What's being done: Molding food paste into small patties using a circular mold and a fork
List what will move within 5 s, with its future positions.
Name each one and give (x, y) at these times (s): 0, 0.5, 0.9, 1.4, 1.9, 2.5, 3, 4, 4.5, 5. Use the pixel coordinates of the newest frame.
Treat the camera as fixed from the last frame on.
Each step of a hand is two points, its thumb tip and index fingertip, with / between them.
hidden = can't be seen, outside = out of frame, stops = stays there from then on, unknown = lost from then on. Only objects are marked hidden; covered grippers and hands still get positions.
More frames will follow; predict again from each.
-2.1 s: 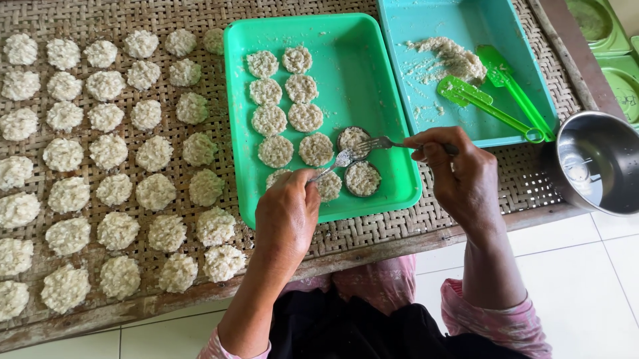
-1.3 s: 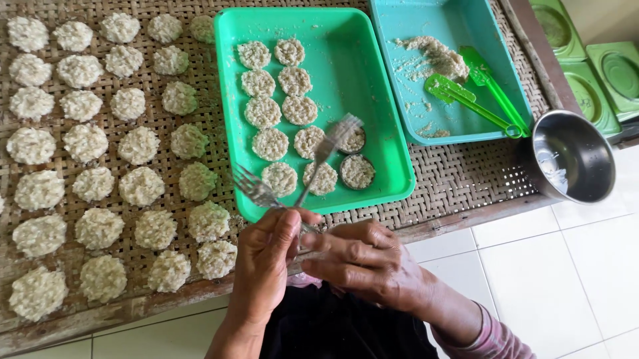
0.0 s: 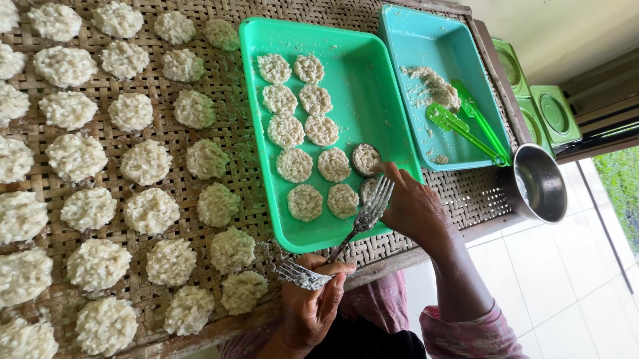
metal fork: (349, 237) (351, 237) (351, 237) (342, 232) (344, 231) (343, 233) (339, 231) (336, 228) (340, 230) (341, 230)
metal fork: (326, 279) (323, 281) (324, 281) (317, 276) (320, 275) (319, 277) (315, 277) (314, 273) stops
metal ring mold: (372, 190) (374, 191) (374, 190) (375, 195) (377, 196) (382, 182) (364, 116) (350, 122) stops
left hand: (343, 276)/(348, 270) (343, 277)/(343, 275) (343, 277)/(344, 276) (337, 272)/(341, 268) (340, 269)/(345, 265) (340, 271)/(345, 267) (339, 267)/(347, 260) (336, 265)/(343, 258) (339, 267)/(347, 264) (340, 266)/(346, 264)
right hand: (378, 207)/(380, 169) (365, 210)/(379, 168) (365, 212)/(377, 168) (375, 216)/(376, 166) (380, 192)/(379, 162) (387, 166)/(379, 161) (372, 100)/(366, 96) (363, 164)/(370, 128) (362, 173)/(365, 130) (362, 175)/(372, 132)

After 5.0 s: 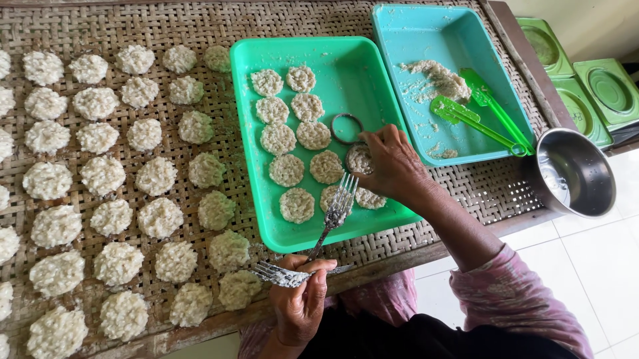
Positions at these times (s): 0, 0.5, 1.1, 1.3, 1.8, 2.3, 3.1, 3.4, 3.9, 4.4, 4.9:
metal fork: (324, 235) (323, 237) (325, 235) (324, 235) (321, 236) (323, 231) (320, 227) (319, 227) (316, 226) (325, 156) (324, 139)
metal fork: (303, 276) (303, 278) (301, 279) (301, 278) (299, 278) (300, 272) (301, 266) (300, 268) (302, 263) (315, 174) (319, 151)
metal ring mold: (361, 160) (367, 158) (336, 90) (334, 95) (335, 98) (340, 95) stops
small green spatula with loop handle: (476, 124) (476, 124) (476, 124) (476, 124) (476, 124) (470, 118) (496, 108) (485, 111) (474, 103) (412, 124) (407, 125)
left hand: (323, 271)/(331, 268) (322, 272)/(330, 265) (324, 270)/(330, 262) (323, 270)/(329, 262) (322, 268)/(328, 261) (323, 263)/(332, 257) (323, 260)/(330, 255) (321, 259)/(329, 255) (317, 264)/(326, 267) (321, 175)/(328, 188) (323, 151)/(330, 162)
right hand: (357, 178)/(364, 135) (367, 142)/(365, 141) (347, 79)/(345, 75) (348, 86)/(343, 77) (346, 89)/(349, 85) (471, 122)/(485, 111) (500, 115)/(493, 112) (484, 113)/(479, 106) (479, 106)/(473, 96) (432, 129)/(420, 121) (421, 132)/(410, 125)

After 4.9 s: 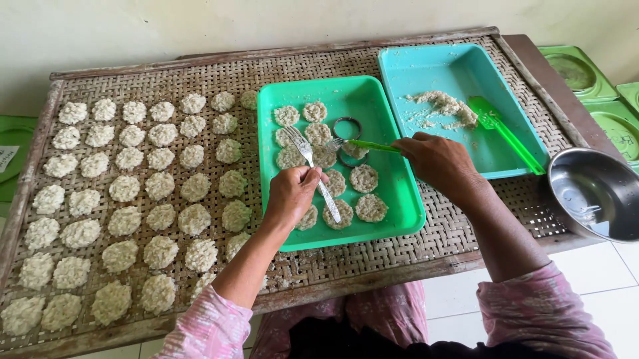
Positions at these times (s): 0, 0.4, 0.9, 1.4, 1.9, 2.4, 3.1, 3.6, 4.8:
metal fork: (318, 162) (321, 170) (321, 173) (318, 173) (325, 169) (323, 162) (325, 151) (323, 151) (320, 133)
metal fork: (313, 172) (317, 175) (318, 176) (316, 176) (319, 173) (319, 170) (316, 162) (315, 162) (317, 142)
small green spatula with loop handle: (393, 149) (393, 150) (396, 146) (393, 161) (392, 165) (485, 119) (476, 127) (464, 122) (383, 123)
left hand: (316, 172)/(325, 182) (319, 178)/(327, 189) (320, 182)/(326, 194) (320, 180)/(325, 192) (321, 177)/(327, 189) (323, 171)/(327, 185) (319, 165)/(326, 178) (316, 164)/(324, 177) (317, 140)/(327, 149)
right hand: (404, 153)/(397, 148) (403, 154)/(396, 148) (407, 150)/(397, 143) (401, 165)/(396, 162) (402, 169)/(396, 165) (494, 122)/(490, 112) (475, 136)/(472, 126) (463, 126)/(458, 119) (397, 125)/(387, 118)

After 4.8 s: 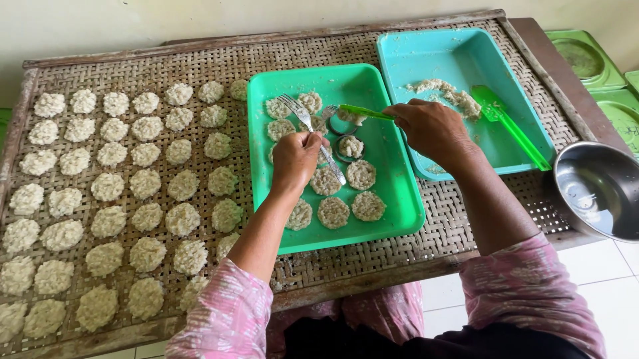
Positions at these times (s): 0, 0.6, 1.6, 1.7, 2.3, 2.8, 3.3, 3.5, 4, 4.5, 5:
metal fork: (318, 128) (323, 136) (327, 135) (326, 138) (324, 133) (319, 132) (326, 131) (325, 134) (324, 124) (356, 102) (330, 146)
metal fork: (316, 138) (321, 144) (324, 145) (324, 147) (319, 141) (316, 142) (322, 142) (321, 144) (318, 139) (346, 138) (398, 59)
small green spatula with loop handle: (385, 117) (379, 118) (380, 131) (387, 125) (456, 107) (458, 108) (381, 128) (381, 127) (471, 135) (468, 143) (468, 143)
left hand: (315, 135)/(326, 144) (321, 142)/(332, 150) (323, 146)/(334, 154) (323, 148)/(334, 156) (320, 143)/(330, 153) (318, 141)/(328, 154) (323, 144)/(333, 152) (322, 145)/(332, 155) (321, 135)/(330, 147) (350, 136)/(364, 135) (330, 175)/(334, 165)
right hand: (400, 118)/(389, 111) (385, 119)/(375, 110) (387, 137)/(382, 130) (399, 130)/(390, 123) (459, 111)/(453, 99) (462, 113)/(452, 99) (390, 131)/(378, 123) (393, 130)/(380, 121) (475, 151)/(480, 134) (388, 171)/(377, 157) (445, 76)/(443, 73)

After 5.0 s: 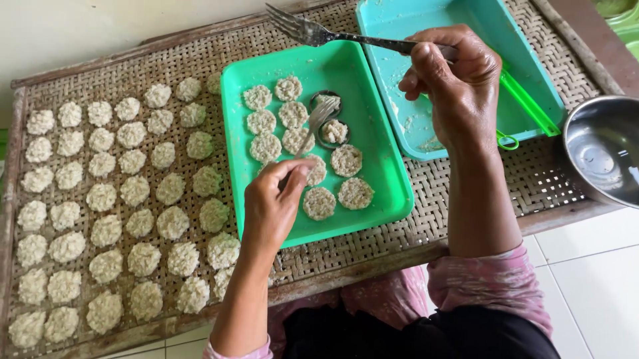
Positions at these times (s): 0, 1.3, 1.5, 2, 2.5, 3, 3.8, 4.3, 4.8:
metal fork: (306, 143) (310, 145) (307, 146) (307, 150) (311, 148) (305, 156) (298, 160) (284, 168) (291, 166)
metal fork: (364, 40) (372, 101) (373, 104) (366, 109) (369, 111) (373, 119) (358, 119) (359, 127) (352, 127)
left hand: (308, 173)/(312, 161) (300, 165)/(298, 152) (297, 162)/(299, 151) (299, 163)/(302, 153) (304, 162)/(305, 151) (293, 170)/(296, 159) (291, 173)/(291, 163) (272, 185)/(274, 171) (281, 180)/(283, 168)
right hand: (419, 55)/(418, 51) (379, 101)/(379, 89) (381, 95)/(376, 92) (375, 105)/(368, 104) (377, 106)/(371, 105) (382, 108)/(375, 109) (374, 111)/(365, 113) (375, 113)/(363, 118) (363, 119)/(356, 121)

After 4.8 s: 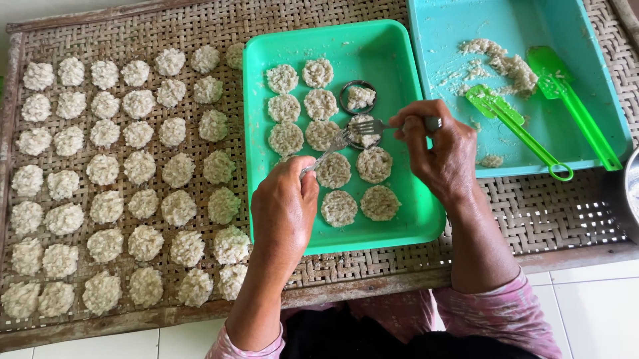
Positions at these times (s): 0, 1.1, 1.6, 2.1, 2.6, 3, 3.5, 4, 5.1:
metal fork: (319, 160) (323, 153) (336, 152) (339, 155) (330, 153) (330, 155) (328, 144) (320, 147) (324, 152)
metal fork: (396, 125) (395, 118) (414, 117) (412, 126) (416, 124) (418, 123) (402, 117) (403, 117) (419, 125)
left hand: (307, 174)/(310, 161) (314, 168)/(316, 155) (324, 167)/(326, 155) (327, 172)/(329, 157) (316, 168)/(320, 155) (316, 170)/(318, 157) (318, 160)/(320, 148) (312, 161)/(315, 149) (311, 167)/(314, 154)
right hand: (411, 117)/(403, 119) (412, 113)/(400, 112) (438, 106)/(427, 109) (435, 111)/(422, 115) (443, 105)/(431, 111) (444, 106)/(432, 109) (424, 108)/(414, 109) (426, 107)/(416, 110) (447, 107)/(434, 111)

